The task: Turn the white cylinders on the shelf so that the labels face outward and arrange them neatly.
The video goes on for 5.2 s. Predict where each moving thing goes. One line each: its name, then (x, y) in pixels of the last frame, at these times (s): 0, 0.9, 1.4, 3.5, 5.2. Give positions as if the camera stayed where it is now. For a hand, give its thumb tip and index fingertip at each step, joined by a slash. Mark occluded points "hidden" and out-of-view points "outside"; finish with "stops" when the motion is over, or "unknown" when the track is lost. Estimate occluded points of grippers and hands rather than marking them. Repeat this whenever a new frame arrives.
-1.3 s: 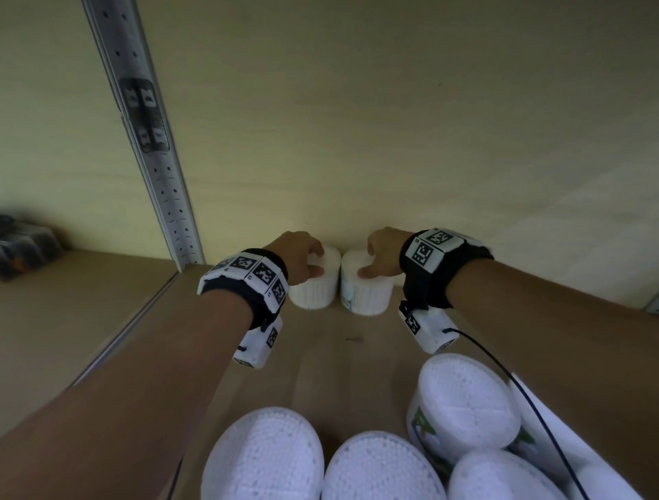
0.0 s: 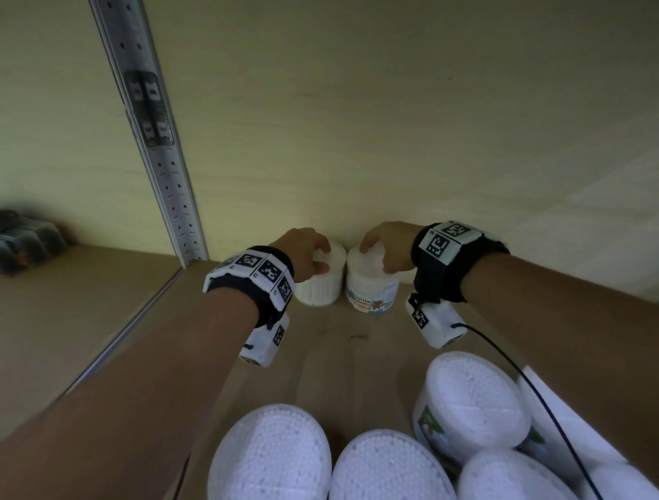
left hand: (327, 265)/(326, 247) (327, 265)/(329, 247) (303, 254)/(333, 251) (342, 256)/(322, 242) (322, 270)/(329, 250)
right hand: (385, 262)/(363, 246) (365, 271)/(369, 244) (361, 272)/(376, 252) (375, 260)/(377, 254) (374, 275)/(373, 247)

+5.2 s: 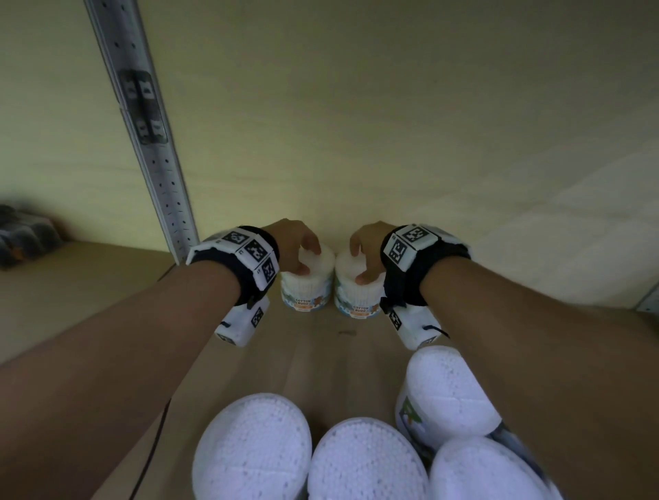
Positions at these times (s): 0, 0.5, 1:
white cylindrical cotton swab tub: (306, 283) (290, 331) (279, 366)
white cylindrical cotton swab tub: (357, 287) (352, 334) hidden
left hand: (311, 267)/(319, 247) (296, 322)/(307, 290) (281, 371)/(299, 330)
right hand: (362, 273)/(362, 245) (353, 323)/(345, 287) unknown

